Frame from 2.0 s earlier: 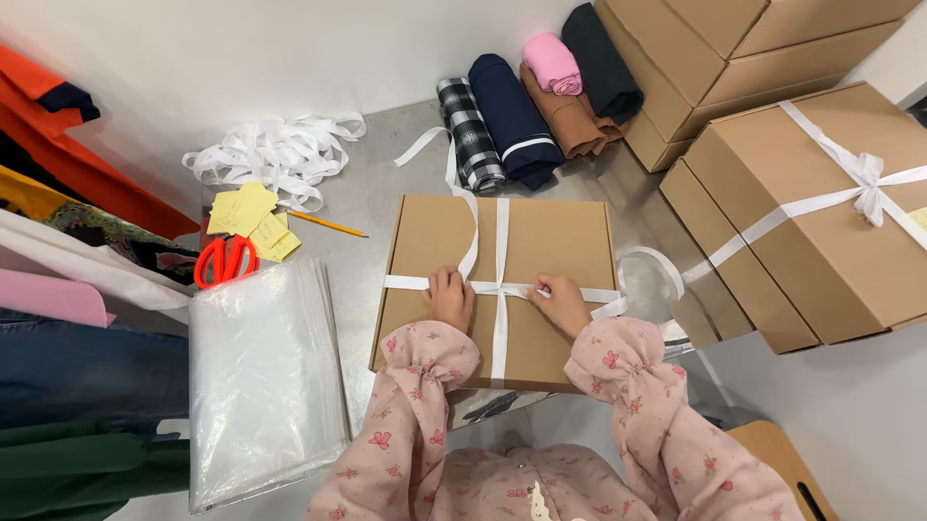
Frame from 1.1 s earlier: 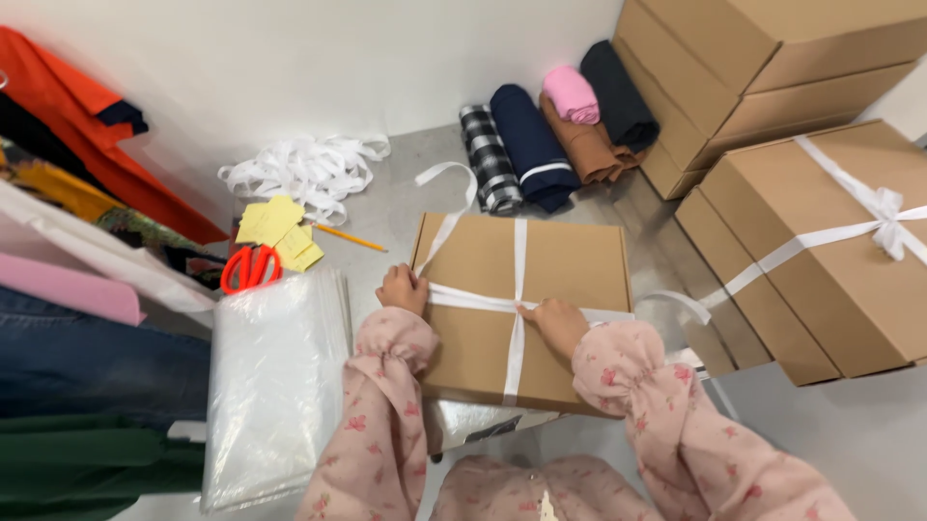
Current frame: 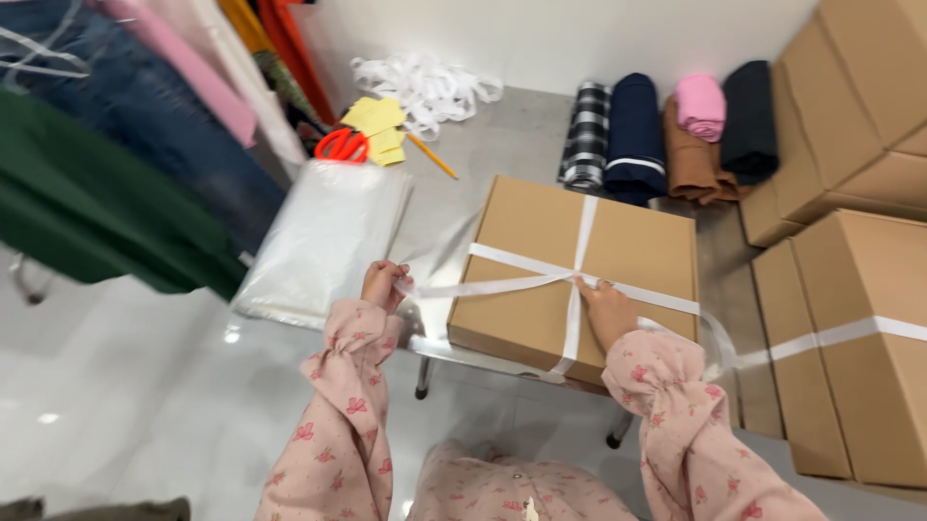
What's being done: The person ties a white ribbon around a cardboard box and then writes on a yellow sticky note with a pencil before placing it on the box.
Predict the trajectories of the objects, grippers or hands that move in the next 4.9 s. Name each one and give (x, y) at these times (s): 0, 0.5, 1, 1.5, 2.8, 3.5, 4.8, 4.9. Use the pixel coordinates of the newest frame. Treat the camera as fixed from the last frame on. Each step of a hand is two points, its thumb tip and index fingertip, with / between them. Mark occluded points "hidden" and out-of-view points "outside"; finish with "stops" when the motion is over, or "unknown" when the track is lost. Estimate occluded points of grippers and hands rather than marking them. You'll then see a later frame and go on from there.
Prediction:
left hand: (402, 271)/(392, 263) (329, 384)/(315, 375) (481, 318)/(456, 316) (560, 318)/(556, 322) (330, 338)/(336, 344) (354, 313)/(353, 303) (568, 291)/(561, 296) (563, 287)/(560, 287)

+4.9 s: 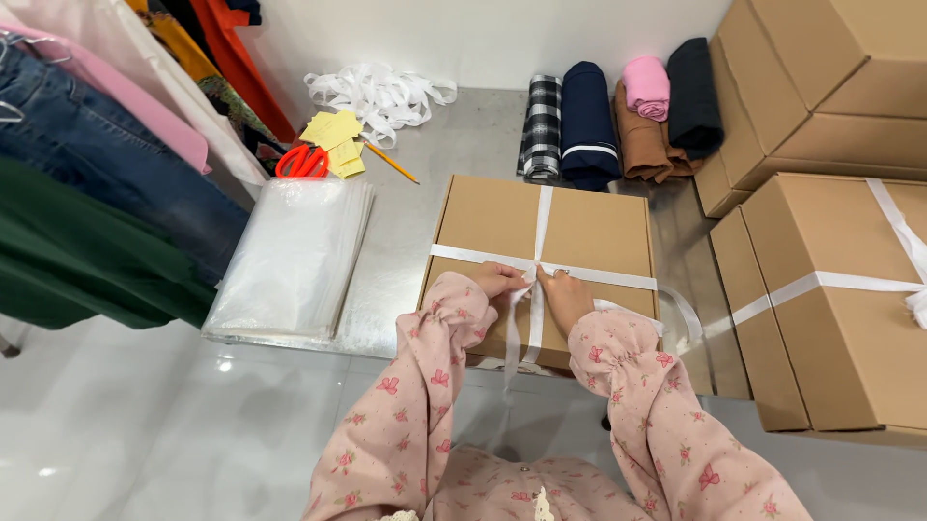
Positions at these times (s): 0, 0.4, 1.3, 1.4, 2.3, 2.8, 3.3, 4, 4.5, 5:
left hand: (529, 282)/(526, 283) (537, 306)/(530, 308) (538, 291)/(534, 292) (529, 272)/(522, 272) (532, 218)/(530, 219) (521, 213)/(524, 212) (526, 236)/(526, 217) (535, 245)/(526, 235) (542, 244)/(526, 234) (533, 243)/(540, 247)

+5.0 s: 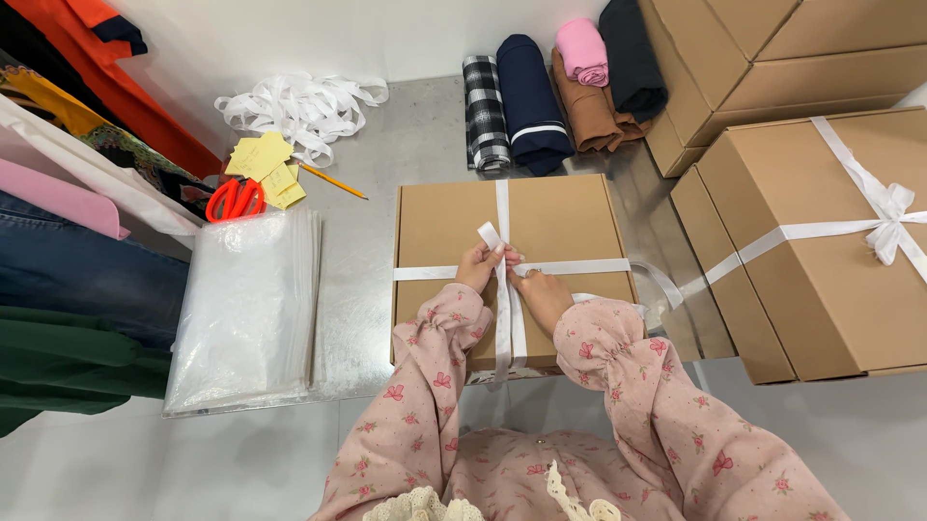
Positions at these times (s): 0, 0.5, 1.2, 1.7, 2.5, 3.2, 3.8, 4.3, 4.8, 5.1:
left hand: (504, 244)/(511, 246) (516, 258)/(521, 262) (514, 258)/(515, 260) (513, 253)/(512, 257) (521, 256)/(514, 251) (518, 259)/(513, 229) (519, 259)/(513, 235) (517, 263)/(517, 263) (512, 241)/(515, 247) (520, 256)/(526, 242)
right hand: (531, 289)/(509, 279) (545, 269)/(537, 258) (552, 270)/(555, 285) (548, 227)/(538, 226) (518, 248)/(521, 240) (517, 243)/(510, 243) (510, 242)/(508, 240) (528, 260)/(525, 261) (535, 263)/(525, 263) (538, 264)/(525, 266)

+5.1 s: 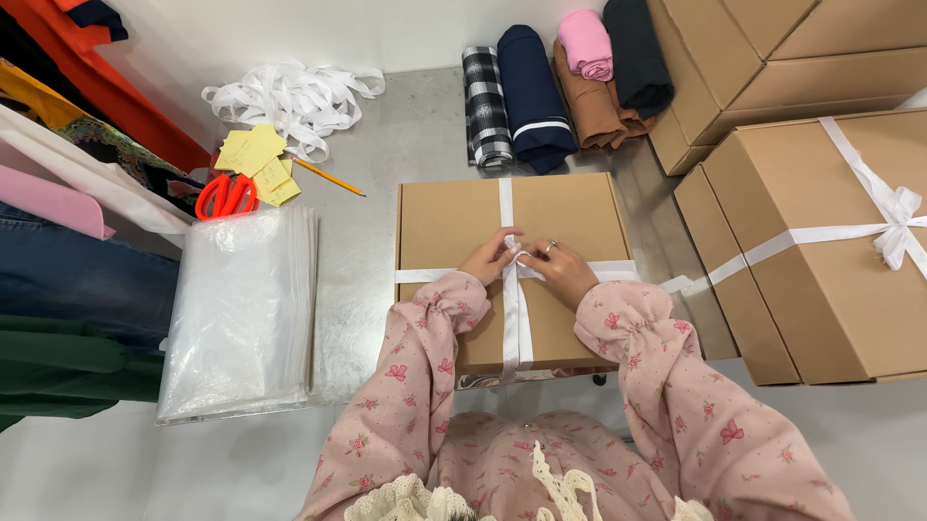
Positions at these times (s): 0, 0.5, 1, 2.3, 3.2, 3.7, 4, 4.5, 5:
white ribbon: (513, 258) (509, 262) (508, 272) (512, 265) (501, 266) stops
left hand: (516, 248)/(522, 234) (487, 244)/(476, 248) (463, 268)/(449, 274) (477, 264)/(466, 254) (472, 247)/(469, 247) (456, 253)/(453, 250) (453, 252)/(450, 247) (453, 258)/(448, 250) (453, 259)/(449, 257)
right hand: (534, 256)/(521, 258) (546, 262)/(535, 267) (577, 252)/(567, 260) (592, 287)/(589, 275) (554, 251)/(563, 242) (555, 258)/(559, 253) (563, 263)/(563, 247) (553, 284)/(558, 268) (552, 245)/(560, 247)

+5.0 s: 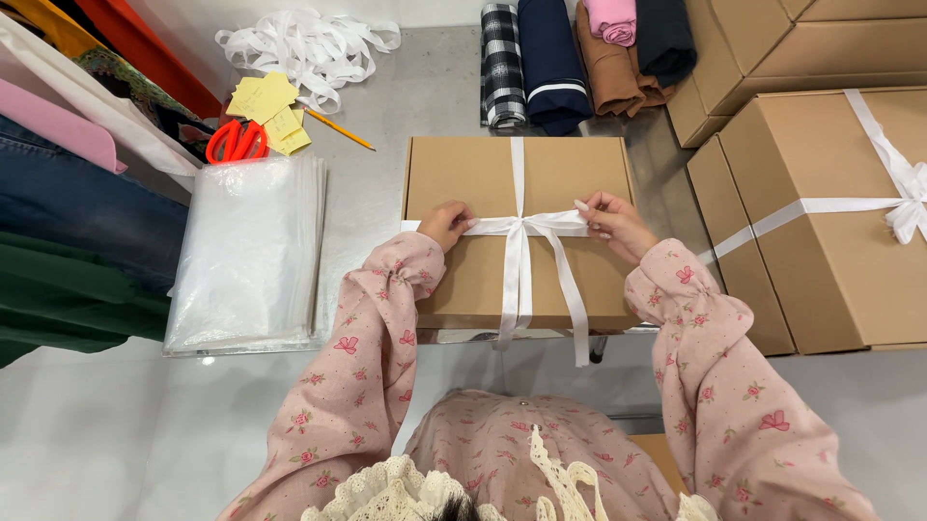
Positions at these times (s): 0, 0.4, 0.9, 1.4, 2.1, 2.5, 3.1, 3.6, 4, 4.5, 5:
white ribbon: (520, 224) (514, 227) (514, 231) (515, 234) (511, 236) (507, 244) (493, 236) (506, 236) (508, 238) (498, 220) (498, 220)
left hand: (474, 222)/(470, 220) (475, 215)/(466, 219) (466, 225)/(464, 221) (464, 230)/(462, 228) (460, 219)/(459, 212) (486, 259)/(479, 256) (484, 257)/(479, 256) (471, 290)/(466, 298) (494, 277)/(488, 277) (443, 245)/(439, 244) (301, 267)/(308, 266)
right hand: (578, 209)/(586, 212) (571, 223)/(573, 219) (577, 230)/(577, 222) (578, 229)/(580, 220) (576, 235)/(573, 220) (561, 266)/(566, 265) (523, 275)/(535, 265) (528, 285)/(521, 267) (551, 299)/(547, 295) (565, 232)/(546, 240) (410, 197)/(397, 211)

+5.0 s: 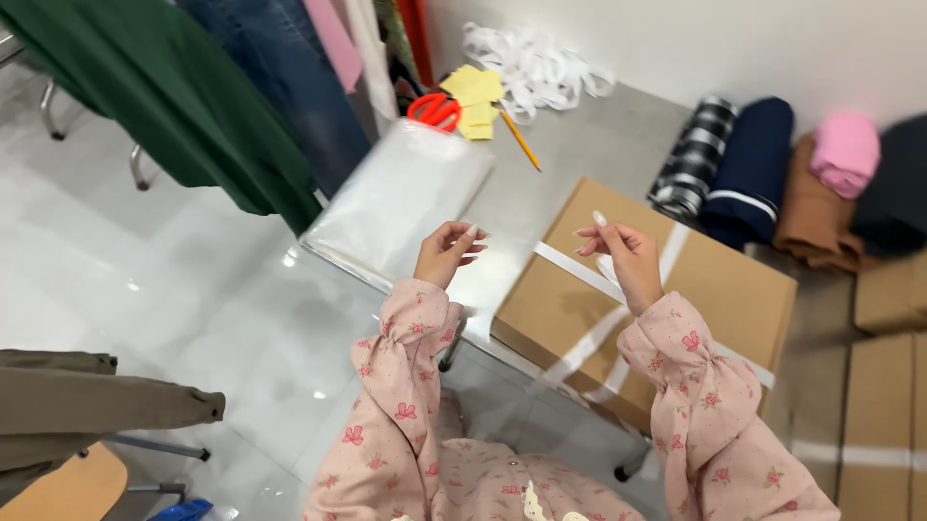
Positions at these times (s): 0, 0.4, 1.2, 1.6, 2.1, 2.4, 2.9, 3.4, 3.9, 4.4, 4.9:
yellow sticky note: (461, 81) (461, 81) (461, 81) (461, 81) (464, 79) (465, 82) (470, 78) (467, 77) (464, 63) (463, 57) (466, 64)
left hand: (476, 229)/(478, 231) (380, 154)/(385, 156) (360, 101)/(359, 113) (413, 111)/(411, 122) (473, 113)/(471, 91) (472, 116)/(469, 100) (468, 91)/(468, 88) (462, 85)/(461, 81) (461, 66)/(460, 60) (453, 48)/(457, 55) (455, 52)/(460, 60)
right hand: (601, 221)/(580, 227) (526, 168)/(518, 173) (506, 155)/(522, 149) (515, 160)/(528, 157) (529, 151)/(525, 157) (526, 147)/(522, 154) (526, 148)/(522, 156) (526, 145)/(522, 154) (527, 146)/(522, 155) (527, 147)/(524, 155) (516, 147)/(518, 155)

